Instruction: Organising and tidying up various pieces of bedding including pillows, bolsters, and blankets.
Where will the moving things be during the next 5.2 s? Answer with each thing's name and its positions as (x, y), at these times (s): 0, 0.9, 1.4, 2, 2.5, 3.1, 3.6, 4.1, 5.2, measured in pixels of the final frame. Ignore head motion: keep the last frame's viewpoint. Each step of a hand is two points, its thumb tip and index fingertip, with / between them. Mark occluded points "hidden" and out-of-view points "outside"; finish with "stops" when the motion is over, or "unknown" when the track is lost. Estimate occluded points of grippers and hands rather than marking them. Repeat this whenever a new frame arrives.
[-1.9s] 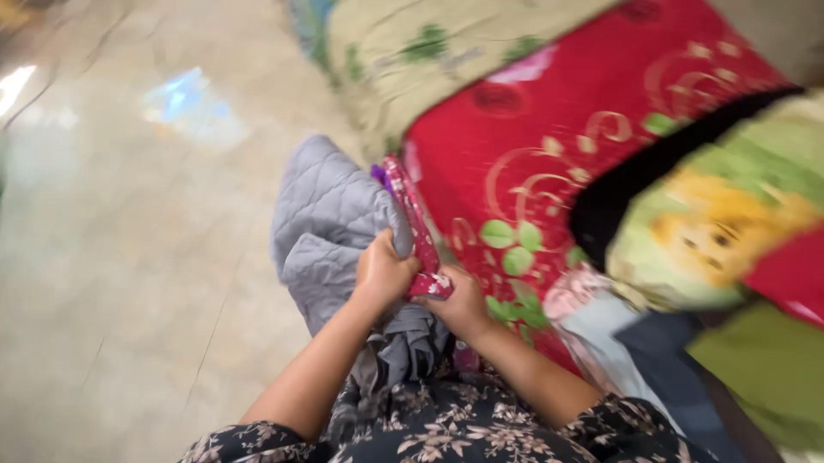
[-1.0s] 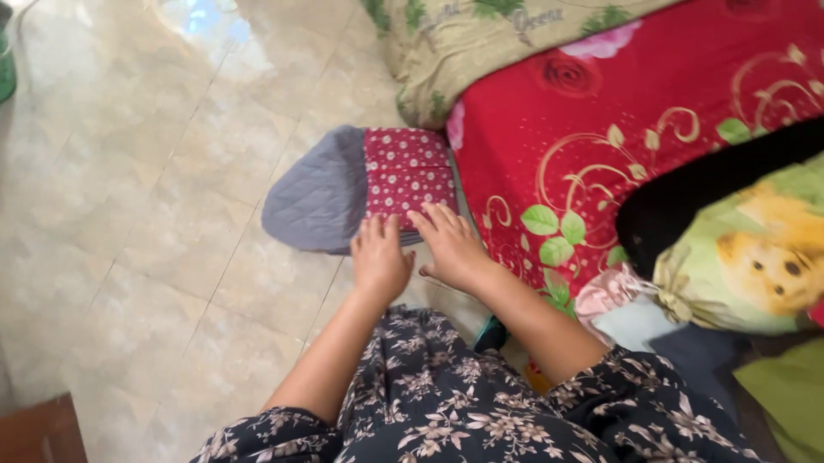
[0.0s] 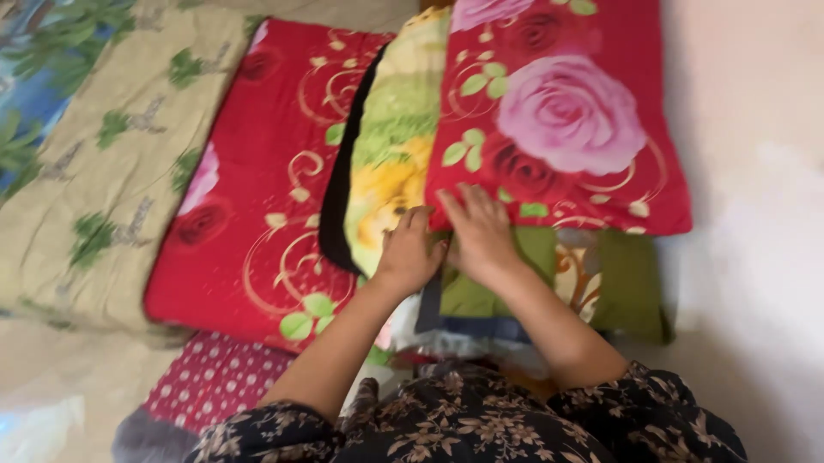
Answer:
red rose-print pillow: (556, 109) (552, 106) (524, 121) (345, 260) outside (184, 416) stops
green pillow with patterned stripe: (566, 277) (566, 277) (566, 277) (566, 277) (566, 277) (566, 277) (566, 277) (557, 188) (530, 198)
left hand: (442, 247)/(428, 209) (496, 167)/(459, 143) (461, 194)/(449, 193) (289, 347)/(279, 354) outside outside (354, 308)/(342, 286) (490, 216)/(474, 194) (470, 223)/(460, 218)
right hand: (447, 250)/(444, 192) (522, 151)/(566, 126) (510, 167)/(548, 167) (332, 305)/(369, 295) outside/(146, 451) (201, 457)/(188, 425) (370, 291)/(368, 255) (503, 197)/(540, 154) (487, 203)/(512, 199)

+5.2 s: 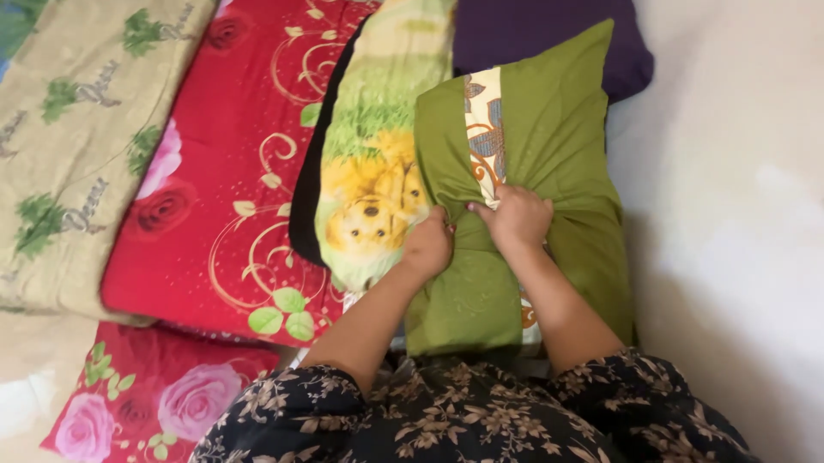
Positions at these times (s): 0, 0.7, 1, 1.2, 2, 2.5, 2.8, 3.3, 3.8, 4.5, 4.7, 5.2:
green pillow with patterned stripe: (515, 206) (367, 271) (255, 343) (187, 383) outside stops
purple pillow: (541, 32) (541, 32) (541, 32) (541, 32) (541, 32) (541, 32) (541, 32) (541, 32) (538, 37) (545, 31) (548, 25) (561, 56)
left hand: (451, 227)/(442, 220) (282, 371)/(271, 362) outside outside (248, 347)/(229, 328) (431, 220)/(419, 198) (478, 180)/(465, 162) (495, 97)/(476, 97) (485, 62)/(459, 91) (481, 72)/(471, 93) (476, 78)/(464, 100) (472, 126)/(450, 153)
right hand: (469, 208)/(497, 205) (281, 350)/(301, 329) (161, 436)/(178, 412) outside (261, 357)/(245, 332) (429, 232)/(427, 200) (479, 186)/(490, 151) (510, 91)/(526, 105) (544, 48)/(534, 64) (538, 68)/(540, 73) (538, 80)/(539, 84) (551, 127)/(562, 114)

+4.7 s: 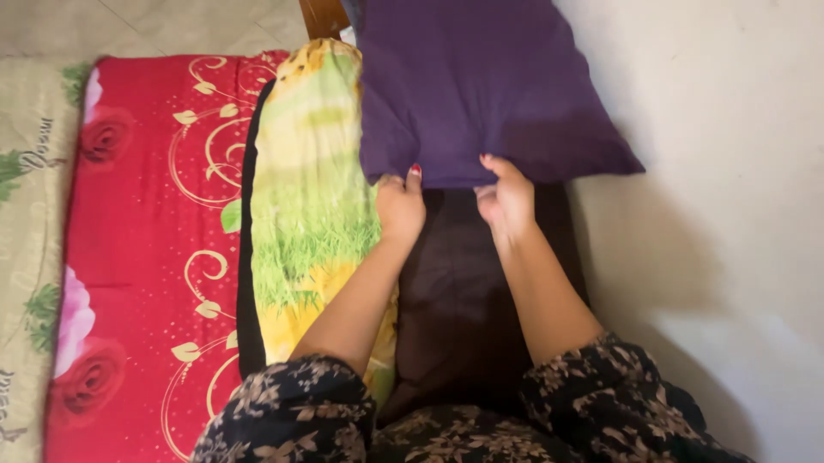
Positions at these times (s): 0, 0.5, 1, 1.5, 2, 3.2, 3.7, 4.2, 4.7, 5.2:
purple pillow: (483, 90) (506, 157) (494, 179) (494, 200) (485, 186) (377, 299) outside outside outside outside
left hand: (416, 168)/(409, 190) (428, 281)/(410, 312) (410, 307)/(385, 282) (425, 371)/(397, 320) (440, 267)/(379, 236) outside outside outside outside outside
right hand: (486, 156)/(487, 153) (522, 271)/(530, 243) (512, 304)/(519, 265) (554, 261)/(588, 238) (541, 220)/(593, 189) outside/(410, 459) outside outside outside outside/(346, 444)

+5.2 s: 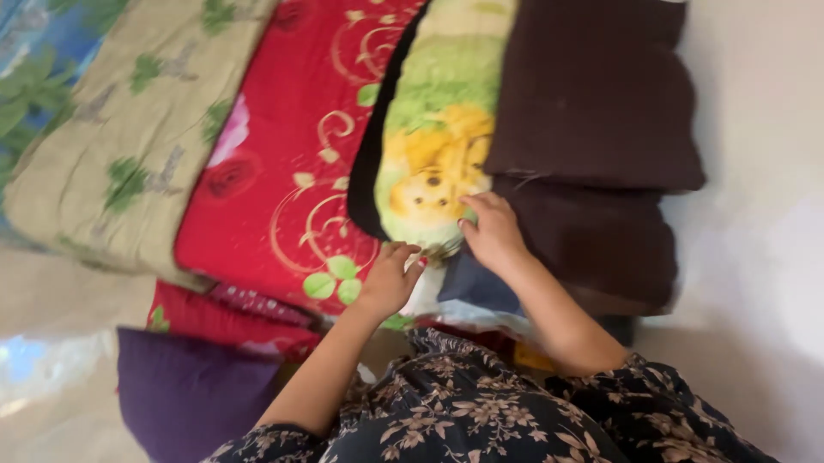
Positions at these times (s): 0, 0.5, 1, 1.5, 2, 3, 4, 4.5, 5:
dark brown pillow: (595, 96) (595, 96) (571, 112) (574, 118) (554, 134) (297, 369) (192, 384) stops
left hand: (420, 264)/(416, 249) (519, 174)/(498, 149) (528, 168)/(488, 152) (521, 176)/(492, 160) (471, 225)/(442, 209) outside outside (346, 350)/(326, 321) (494, 264)/(475, 232)
right hand: (461, 224)/(460, 201) (554, 132)/(585, 99) (546, 134)/(582, 110) (544, 135)/(580, 130) (498, 175)/(530, 175) (208, 426)/(233, 405) outside/(197, 454) (363, 323)/(365, 308) (522, 229)/(546, 200)

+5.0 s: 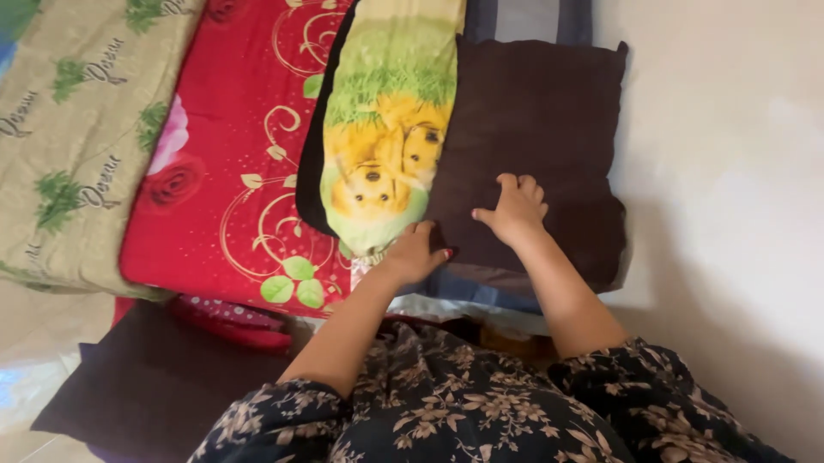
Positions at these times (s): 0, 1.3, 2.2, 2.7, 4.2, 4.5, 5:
dark brown pillow with lighter edge: (534, 161) (454, 207) outside (104, 435) outside outside outside
left hand: (448, 253)/(429, 222) (348, 319)/(302, 285) outside outside outside outside outside
right hand: (475, 215)/(496, 184) (355, 249)/(380, 256) outside outside outside outside outside

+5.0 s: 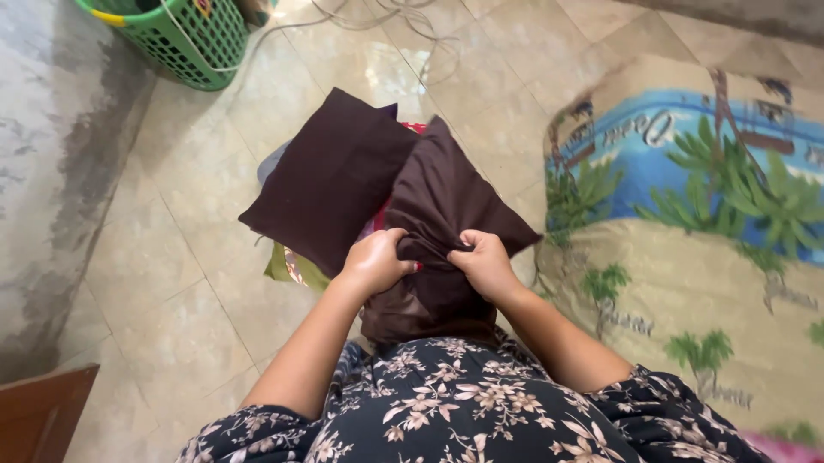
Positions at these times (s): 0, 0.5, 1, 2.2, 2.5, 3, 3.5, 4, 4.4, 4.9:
dark brown pillow with lighter edge: (440, 231) (402, 137) (345, 137) hidden hidden hidden hidden hidden hidden hidden
left hand: (417, 269)/(403, 232) (375, 165)/(357, 144) (312, 171)/(294, 155) outside outside outside outside outside outside outside
right hand: (447, 253)/(450, 255) (395, 140)/(403, 140) (366, 208)/(360, 191) outside outside outside outside outside outside outside

